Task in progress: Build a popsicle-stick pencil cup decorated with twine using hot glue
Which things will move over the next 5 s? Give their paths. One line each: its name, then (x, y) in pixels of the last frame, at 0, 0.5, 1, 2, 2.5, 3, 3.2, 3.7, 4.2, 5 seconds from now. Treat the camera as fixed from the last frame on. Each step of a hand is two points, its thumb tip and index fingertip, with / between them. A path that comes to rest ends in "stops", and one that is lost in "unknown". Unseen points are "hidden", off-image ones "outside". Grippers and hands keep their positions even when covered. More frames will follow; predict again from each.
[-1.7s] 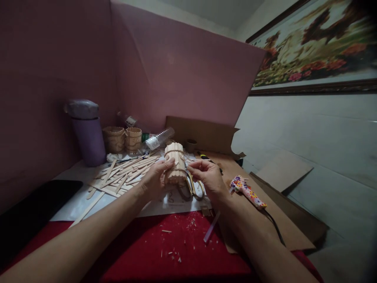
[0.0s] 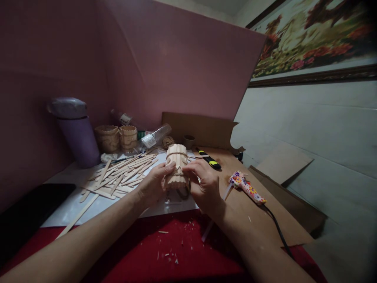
popsicle-stick cup with twine bands: (177, 165) (176, 165) (176, 163) (175, 162) (176, 163) (174, 163) (174, 164) (174, 163) (169, 159) (146, 150)
left hand: (179, 163)/(183, 165) (177, 161)/(182, 162) (179, 163)/(181, 161) (176, 160)/(180, 160) (180, 164)/(180, 160) (177, 165)/(182, 163) (177, 165)/(182, 164) (176, 164)/(181, 163) (169, 158)/(173, 155) (148, 146)/(150, 143)
right hand: (188, 172)/(181, 173) (194, 172)/(182, 167) (191, 176)/(177, 167) (193, 176)/(178, 168) (196, 175)/(180, 169) (193, 176)/(177, 169) (189, 175)/(176, 169) (192, 178)/(177, 167) (193, 165)/(191, 166) (174, 185)/(177, 188)

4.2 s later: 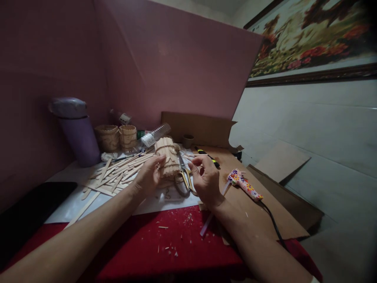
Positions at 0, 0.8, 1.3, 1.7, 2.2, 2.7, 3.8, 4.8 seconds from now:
popsicle-stick cup with twine bands: (168, 157) (145, 149) (146, 149) (148, 151) (151, 152) (164, 160) (170, 160) (171, 157)
small cut popsicle-stick piece: hidden hidden hidden hidden (173, 162) (181, 163) (175, 164) (173, 163)
left hand: (168, 156)/(173, 153) (148, 145)/(149, 142) (148, 144)/(150, 143) (150, 146)/(153, 146) (152, 147)/(157, 148) (165, 153)/(171, 155) (176, 161)/(175, 161) (176, 164)/(175, 153)
right hand: (192, 163)/(190, 163) (173, 183)/(176, 186) (174, 183)/(176, 186) (174, 173)/(173, 174) (174, 164)/(173, 164) (179, 165)/(182, 164) (175, 164)/(177, 167) (175, 164)/(182, 157)

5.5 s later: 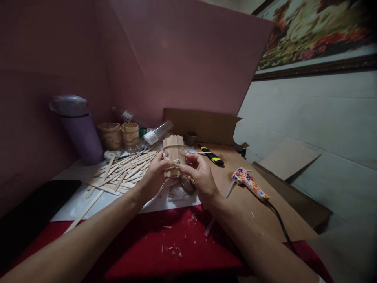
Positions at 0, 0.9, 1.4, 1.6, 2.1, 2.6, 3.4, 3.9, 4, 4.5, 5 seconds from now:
popsicle-stick cup with twine bands: (174, 156) (173, 157) (174, 157) (174, 157) (172, 156) (172, 157) (173, 157) (169, 154) (164, 150) (157, 147) (155, 146)
left hand: (177, 162)/(178, 152) (180, 162)/(176, 152) (177, 160)/(176, 152) (184, 164)/(177, 151) (179, 163)/(177, 153) (179, 163)/(176, 152) (179, 165)/(174, 155) (170, 160)/(172, 150) (166, 155)/(166, 145) (160, 151)/(158, 145) (158, 149)/(157, 144)
right hand: (180, 164)/(186, 157) (181, 163)/(185, 157) (180, 163)/(185, 157) (178, 163)/(185, 157) (182, 163)/(184, 157) (183, 162)/(182, 161) (183, 164)/(181, 168) (185, 161)/(185, 164) (183, 165)/(182, 168) (173, 187)/(173, 189) (177, 168)/(176, 171)

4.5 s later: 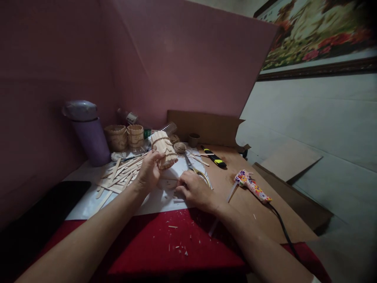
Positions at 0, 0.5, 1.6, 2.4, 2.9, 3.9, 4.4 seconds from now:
popsicle-stick cup with twine bands: (164, 150) (161, 149) (173, 153) (187, 159) stops
floral hot glue gun: (250, 185) (250, 185) (258, 178) (220, 173) stops
left hand: (167, 154)/(165, 148) (165, 152)/(164, 147) (176, 159)/(174, 145) (189, 173)/(190, 155) stops
right hand: (177, 188)/(178, 190) (181, 170)/(181, 173) (249, 175)/(253, 181) (214, 187)/(227, 202) (209, 186)/(218, 196) (209, 185)/(221, 197) (210, 186)/(224, 198)

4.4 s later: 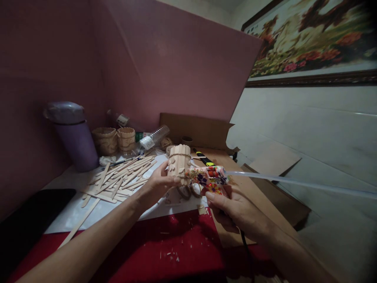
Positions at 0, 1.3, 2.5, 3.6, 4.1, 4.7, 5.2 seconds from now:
popsicle-stick cup with twine bands: (179, 164) (179, 164) (171, 156) (151, 148) (172, 162) (176, 163) (176, 163)
floral hot glue gun: (211, 178) (214, 178) hidden (233, 186) stops
small cut popsicle-stick piece: hidden hidden hidden (171, 169) (181, 167) (179, 170) (179, 170)
left hand: (182, 180)/(184, 161) (181, 178)/(184, 162) (170, 166)/(174, 155) (156, 155)/(156, 146) (177, 172)/(176, 158) (183, 177)/(179, 160) (185, 173)/(178, 160)

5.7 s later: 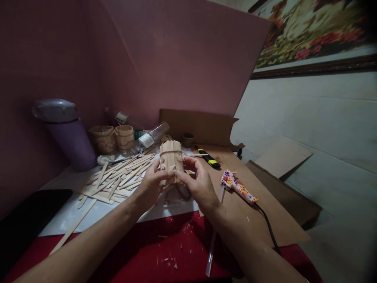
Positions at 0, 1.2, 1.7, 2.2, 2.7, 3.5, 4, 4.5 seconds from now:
left hand: (178, 171)/(175, 158) (179, 169)/(174, 155) (178, 170)/(172, 155) (173, 164)/(172, 158) (172, 167)/(174, 155) (177, 169)/(178, 157) (177, 170)/(180, 159) (170, 160)/(179, 159)

